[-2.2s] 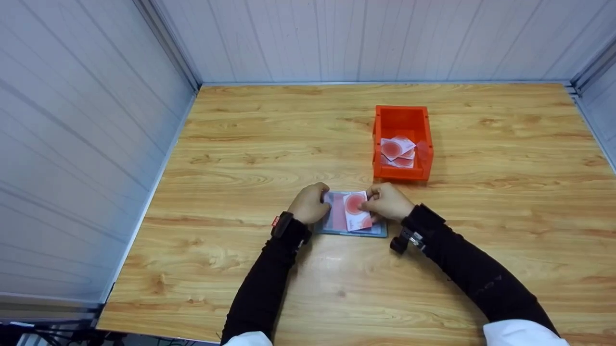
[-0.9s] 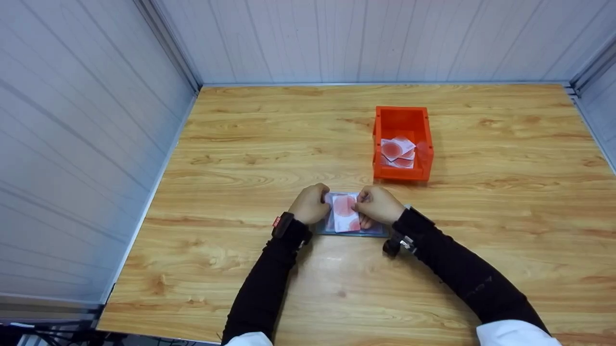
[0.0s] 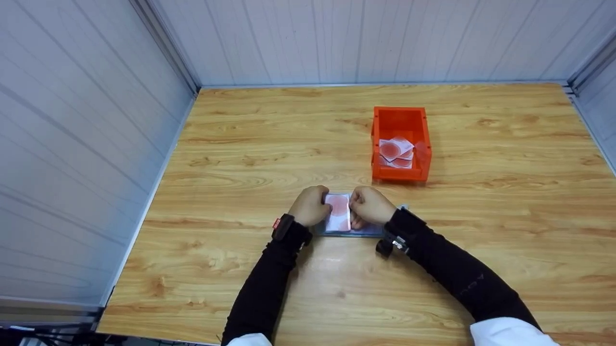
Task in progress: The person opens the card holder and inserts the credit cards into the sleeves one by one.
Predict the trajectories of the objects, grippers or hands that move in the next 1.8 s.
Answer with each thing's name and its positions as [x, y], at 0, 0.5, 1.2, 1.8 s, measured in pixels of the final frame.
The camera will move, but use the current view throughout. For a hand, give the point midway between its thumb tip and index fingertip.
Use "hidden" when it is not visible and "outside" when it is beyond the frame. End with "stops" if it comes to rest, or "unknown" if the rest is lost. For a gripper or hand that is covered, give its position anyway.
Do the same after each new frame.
left hand: [326, 203] [327, 199] [343, 214] [343, 214]
right hand: [347, 205] [354, 204] [357, 186] [383, 123]

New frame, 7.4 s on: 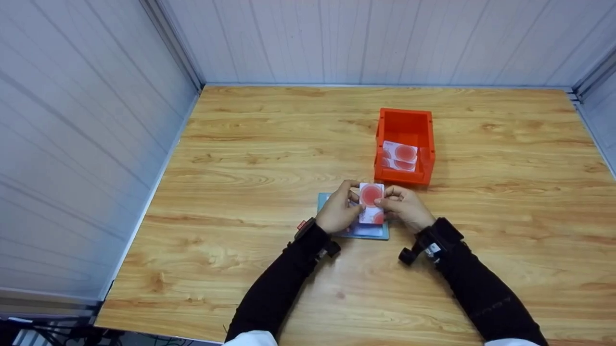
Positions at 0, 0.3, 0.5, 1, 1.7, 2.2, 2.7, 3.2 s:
red and white credit card: [372, 203] [367, 204] [357, 201] [343, 206] [342, 206] [343, 208] [343, 207] [349, 212]
left hand: [361, 194] [355, 194] [345, 191] [332, 195] [330, 195] [331, 196] [331, 196] [336, 201]
right hand: [376, 199] [373, 201] [375, 200] [371, 213] [370, 218] stops

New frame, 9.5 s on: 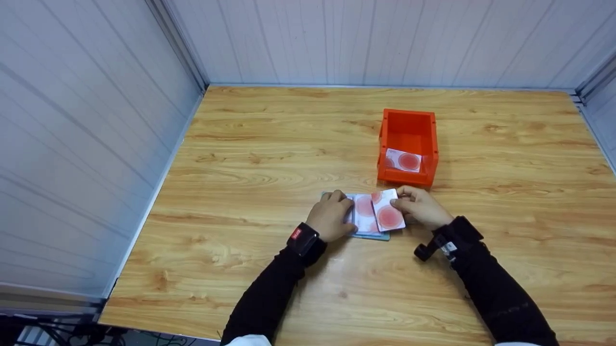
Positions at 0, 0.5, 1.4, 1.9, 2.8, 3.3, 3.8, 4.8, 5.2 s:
red and white credit card: [388, 210] [389, 208] [391, 207] [392, 207] [391, 207] [380, 205] [364, 211] [354, 211] [348, 211]
left hand: [351, 215] [354, 214] [373, 217] [369, 209] [332, 196] stops
right hand: [389, 200] [391, 200] [394, 198] [394, 198] [393, 199] [384, 196] [367, 204] [360, 206] [355, 204]

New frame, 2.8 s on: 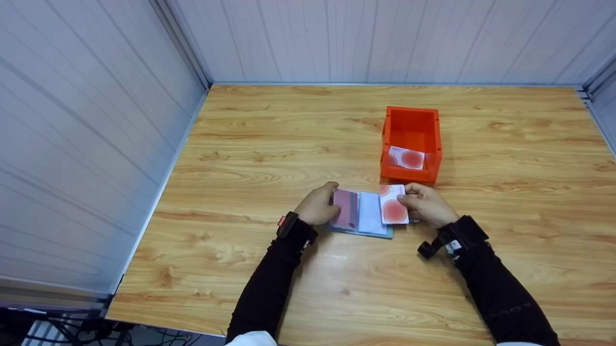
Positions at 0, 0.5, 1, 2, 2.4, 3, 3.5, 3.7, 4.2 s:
red and white credit card: [394, 205] [382, 202] [366, 209] [357, 209] [350, 208] stops
left hand: [334, 193] [333, 196] [333, 195] [333, 195] [333, 195] [332, 194] [334, 197] [334, 195] [349, 207]
right hand: [395, 196] [386, 194] [369, 201] [363, 204] [358, 202] [354, 200] [358, 201] [362, 202] [372, 195]

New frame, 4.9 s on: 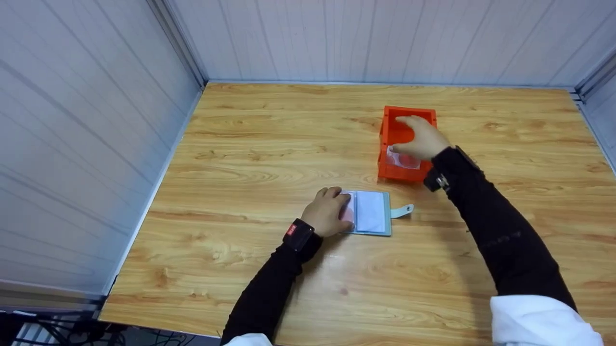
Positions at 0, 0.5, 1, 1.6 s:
red and white credit card: [403, 160] [403, 160] [389, 155] [389, 155]
right hand: [391, 133] [390, 141] [395, 153] [396, 150]

